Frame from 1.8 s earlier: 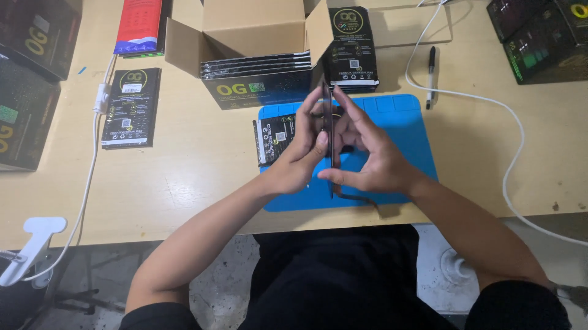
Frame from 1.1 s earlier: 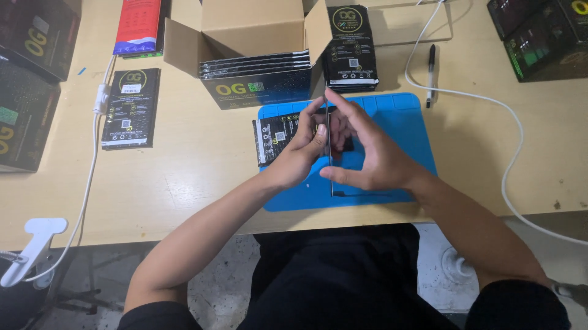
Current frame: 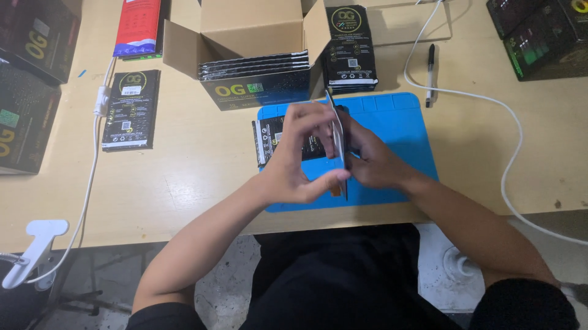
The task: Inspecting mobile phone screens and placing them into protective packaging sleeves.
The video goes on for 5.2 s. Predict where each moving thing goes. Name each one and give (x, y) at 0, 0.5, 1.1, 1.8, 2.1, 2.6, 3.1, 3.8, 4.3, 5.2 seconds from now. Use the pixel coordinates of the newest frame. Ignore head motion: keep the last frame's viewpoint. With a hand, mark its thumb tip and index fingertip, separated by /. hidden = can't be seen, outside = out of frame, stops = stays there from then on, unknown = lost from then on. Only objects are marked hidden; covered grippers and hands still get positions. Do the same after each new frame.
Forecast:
phone screen with orange flex cable: (339, 142) (351, 141) (331, 139) (357, 139) (333, 148) (334, 132) (323, 122) (334, 102) (328, 94) (368, 76)
left hand: (349, 178)/(334, 112) (343, 184)/(348, 157) (319, 127)/(330, 94) (345, 158)/(349, 115) (291, 124)/(347, 124) (329, 126)/(346, 109) (314, 118)/(327, 117) (346, 155)/(337, 99) (322, 119)/(330, 98) (345, 153)/(348, 139)
right hand: (336, 150)/(323, 127) (343, 143)/(345, 95) (336, 144)/(360, 67) (356, 91)/(344, 108) (358, 96)/(352, 115) (359, 98)/(373, 66) (326, 134)/(325, 121) (344, 102)/(333, 106) (337, 124)/(332, 90) (362, 125)/(377, 91)

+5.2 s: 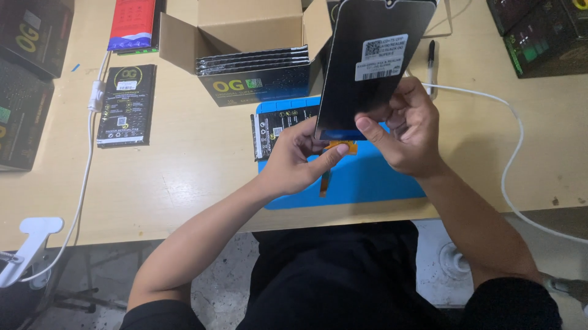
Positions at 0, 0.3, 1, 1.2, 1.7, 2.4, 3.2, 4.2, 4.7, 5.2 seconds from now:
phone screen with orange flex cable: (369, 72) (358, 83) (349, 95) (354, 87) (389, 68) (437, 45) (336, 105) (321, 161) (314, 161) (310, 126)
left hand: (345, 150)/(348, 136) (350, 160)/(361, 150) (337, 148)/(345, 170) (347, 148)/(340, 157) (336, 139)/(348, 152) (336, 152)/(356, 149) (314, 128)/(318, 118) (295, 197)/(315, 176) (322, 201)/(307, 169) (320, 133)/(298, 100)
right hand: (363, 122)/(378, 87) (363, 118)/(362, 71) (353, 118)/(349, 64) (350, 117)/(360, 58) (372, 104)/(407, 43) (432, 66)/(441, 34) (337, 143)/(342, 103) (326, 145)/(320, 143) (336, 134)/(318, 137) (335, 134)/(329, 120)

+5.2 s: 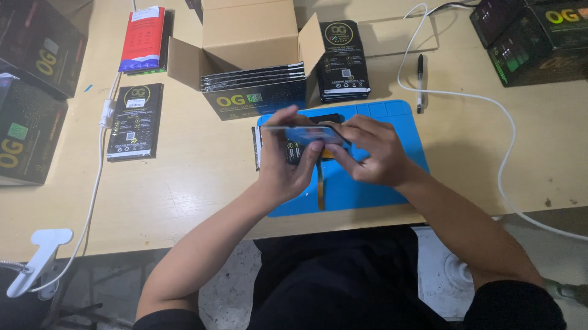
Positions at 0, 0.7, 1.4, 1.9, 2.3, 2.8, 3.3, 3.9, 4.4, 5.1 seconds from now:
phone screen with orange flex cable: (308, 136) (340, 158) (306, 126) (334, 137) (330, 127) (309, 107) (337, 89) (342, 81) (346, 78) (421, 42)
left hand: (318, 142)/(296, 112) (333, 155)/(344, 119) (297, 118)/(302, 101) (328, 137)/(328, 121) (326, 133)/(328, 113) (310, 126)/(282, 92) (342, 159)/(335, 135) (328, 143)/(347, 157) (342, 149)/(342, 138) (334, 149)/(341, 125)
right hand: (332, 144)/(325, 130) (343, 144)/(364, 76) (311, 193)/(311, 125) (333, 156)/(330, 122) (321, 176)/(325, 125) (346, 142)/(345, 112) (347, 130)/(339, 118) (353, 111)/(342, 97) (340, 120)/(339, 105) (421, 65)/(418, 51)

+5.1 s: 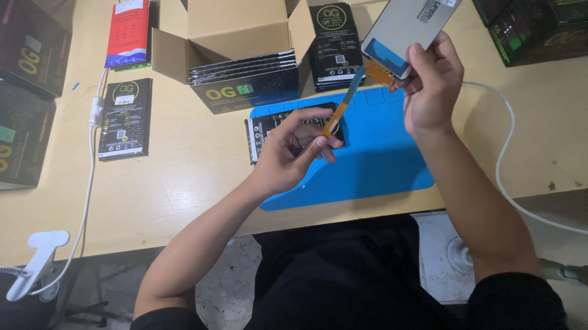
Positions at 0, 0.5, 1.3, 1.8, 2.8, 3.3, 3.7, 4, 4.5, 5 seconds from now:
phone screen with orange flex cable: (412, 23) (358, 48) (319, 93) (301, 151) (312, 117) (330, 180) (322, 88) (315, 83) (324, 101) (317, 156)
left hand: (325, 142)/(331, 116) (321, 144)/(326, 136) (318, 146)/(299, 110) (293, 129)/(269, 99) (315, 131)/(332, 107) (307, 141)/(335, 125) (296, 117)/(308, 105) (329, 138)/(314, 94) (340, 165)/(322, 119) (337, 186)/(321, 167)
right hand: (414, 48)/(411, 33) (362, 82)/(362, 61) (329, 127)/(317, 123) (316, 162)/(295, 151) (315, 173)/(318, 123) (317, 171)/(312, 151) (328, 123)/(325, 113) (332, 103)/(324, 99) (328, 123)/(311, 102) (321, 144)/(297, 121)

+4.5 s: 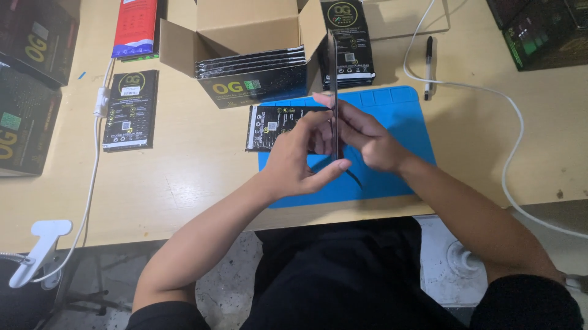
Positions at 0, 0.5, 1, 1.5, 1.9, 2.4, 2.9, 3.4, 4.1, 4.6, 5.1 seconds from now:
phone screen with orange flex cable: (334, 99) (325, 154) (307, 121) (312, 119) (319, 130) (350, 82) (334, 76) (333, 73) (308, 51) (315, 63) (298, 98)
left hand: (347, 164)/(331, 117) (344, 185)/(328, 165) (300, 128)/(305, 141) (297, 109)/(318, 119) (324, 129)/(335, 144) (260, 91)/(281, 95) (291, 96)/(280, 65) (303, 106)/(293, 73) (287, 103)/(283, 91) (291, 116)/(292, 94) (258, 127)/(261, 101)
right hand: (336, 121)/(320, 99) (328, 142)/(305, 118) (324, 139)/(304, 119) (317, 164)/(316, 108) (338, 117)/(347, 69) (393, 75)/(392, 73) (381, 75)/(383, 73) (390, 61)/(394, 70) (348, 152)/(348, 152) (395, 78)/(394, 70) (356, 157)/(355, 150)

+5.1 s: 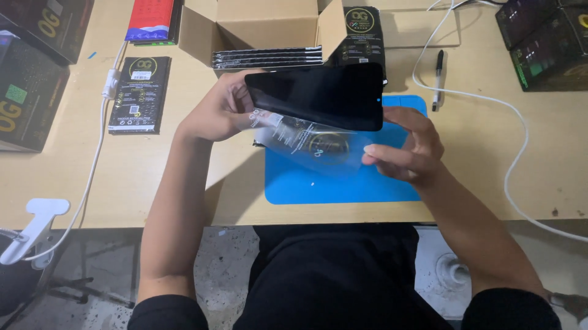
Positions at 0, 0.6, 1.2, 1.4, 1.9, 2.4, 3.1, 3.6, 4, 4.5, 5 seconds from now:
phone screen with orange flex cable: (317, 95) (313, 78) (332, 123) (333, 121) (334, 115) (336, 113) (337, 86) (352, 82) (348, 78) (370, 88) (396, 70)
black OG packaging sleeve: (303, 140) (303, 140) (303, 140) (303, 140) (303, 140) (303, 140) (303, 140) (303, 140) (303, 140) (303, 140) (313, 126)
left hand: (275, 120)/(281, 95) (286, 114)/(294, 96) (303, 116)/(312, 122) (294, 99)/(306, 115) (290, 86)/(306, 103) (304, 103)/(310, 122) (293, 84)/(308, 94) (308, 94)/(329, 89) (309, 96)/(329, 84) (321, 108)/(343, 99) (336, 165)/(338, 116)
right hand: (368, 158)/(368, 151) (371, 104)/(375, 109) (393, 87)/(394, 102) (400, 82)/(400, 97) (401, 94)/(397, 106) (405, 83)/(399, 99) (424, 63)/(422, 70) (325, 144)/(313, 114) (363, 94)/(350, 72) (397, 76)/(383, 66) (425, 55)/(444, 31)

